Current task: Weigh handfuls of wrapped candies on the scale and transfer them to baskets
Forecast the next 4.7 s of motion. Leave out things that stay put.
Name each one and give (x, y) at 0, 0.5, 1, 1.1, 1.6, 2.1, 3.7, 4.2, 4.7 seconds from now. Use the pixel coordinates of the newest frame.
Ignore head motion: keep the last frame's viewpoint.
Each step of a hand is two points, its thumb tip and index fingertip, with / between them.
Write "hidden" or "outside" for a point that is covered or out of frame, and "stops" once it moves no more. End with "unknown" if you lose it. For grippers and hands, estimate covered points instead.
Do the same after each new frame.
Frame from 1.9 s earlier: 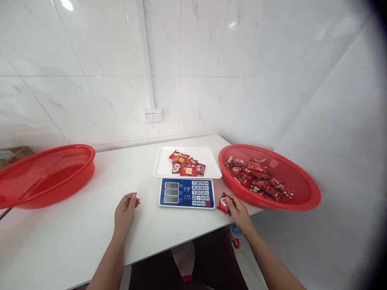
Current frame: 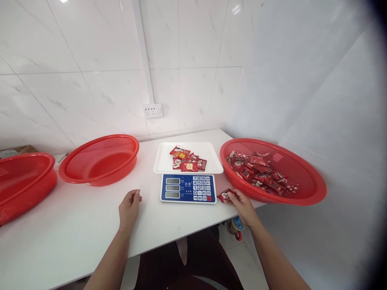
red and yellow candy packet: (180, 153) (180, 153) (180, 153) (180, 153) (180, 153) (180, 153) (180, 153) (170, 142) (131, 166)
left hand: (139, 191)/(140, 193) (138, 191)/(138, 192) (137, 193)/(137, 194) (138, 193)/(138, 194) (138, 193)/(137, 195) (143, 187)/(144, 188) (164, 155)/(171, 149) (159, 145)/(166, 141) (179, 164)/(182, 157)
right hand: (227, 192)/(226, 192) (228, 191)/(226, 191) (229, 191)/(227, 192) (229, 191)/(226, 193) (228, 193)/(226, 195) (235, 192)/(232, 194) (229, 184)/(229, 189) unknown

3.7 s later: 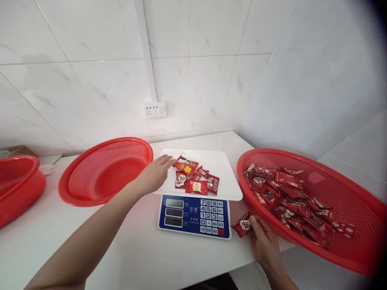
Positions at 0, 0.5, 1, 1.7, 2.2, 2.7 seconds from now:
red and yellow candy packet: (186, 166) (172, 151) (120, 184) stops
bunch of red candies with cream pictures: (192, 184) (192, 184) (192, 184) (198, 182) (191, 178) (176, 164)
left hand: (163, 169)/(174, 161) (158, 157)/(168, 149) (182, 183)/(187, 172) (203, 189)/(204, 173) (189, 181)/(194, 166) (178, 166)/(178, 161)

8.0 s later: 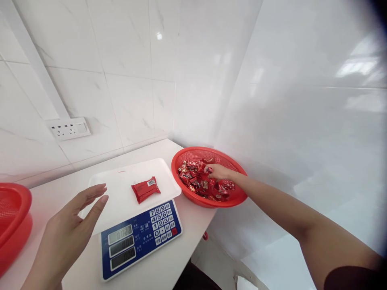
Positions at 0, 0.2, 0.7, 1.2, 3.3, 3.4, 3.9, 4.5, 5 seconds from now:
red candy with gold edge: hidden hidden hidden hidden (121, 207) (121, 207) (121, 207) (121, 207) (114, 213)
red and black candy: hidden hidden hidden hidden hidden hidden hidden (167, 174) (129, 206)
left hand: (106, 197)/(103, 189) (108, 196)/(105, 190) (105, 199)/(104, 190) (109, 198)/(108, 189) (116, 201)/(110, 190) (115, 201)/(110, 190) (116, 202)/(110, 190) (115, 206)/(114, 191) (124, 212)/(123, 191)
right hand: (210, 178)/(205, 175) (208, 168)/(204, 164) (202, 195)/(195, 184) (178, 163)/(180, 163) unknown

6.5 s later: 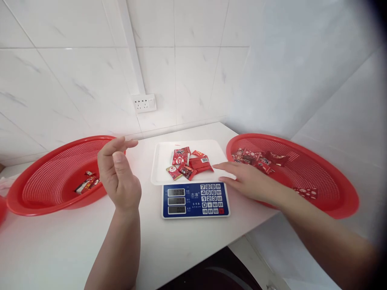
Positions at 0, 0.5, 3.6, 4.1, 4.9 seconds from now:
small dark red candy: hidden hidden (270, 161) (242, 157) (198, 162)
right hand: (222, 176)/(212, 167) (209, 165)/(198, 164) (264, 160)/(267, 163) (236, 157)/(241, 163) (195, 153)/(201, 160)

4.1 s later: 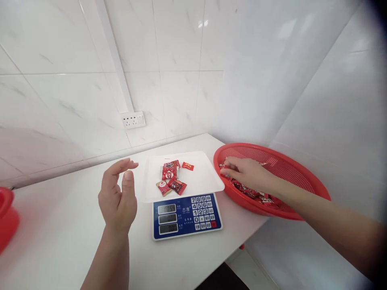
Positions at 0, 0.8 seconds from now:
small dark red candy: (226, 168) (187, 176)
right hand: (221, 169)/(226, 174) (184, 166)/(190, 174)

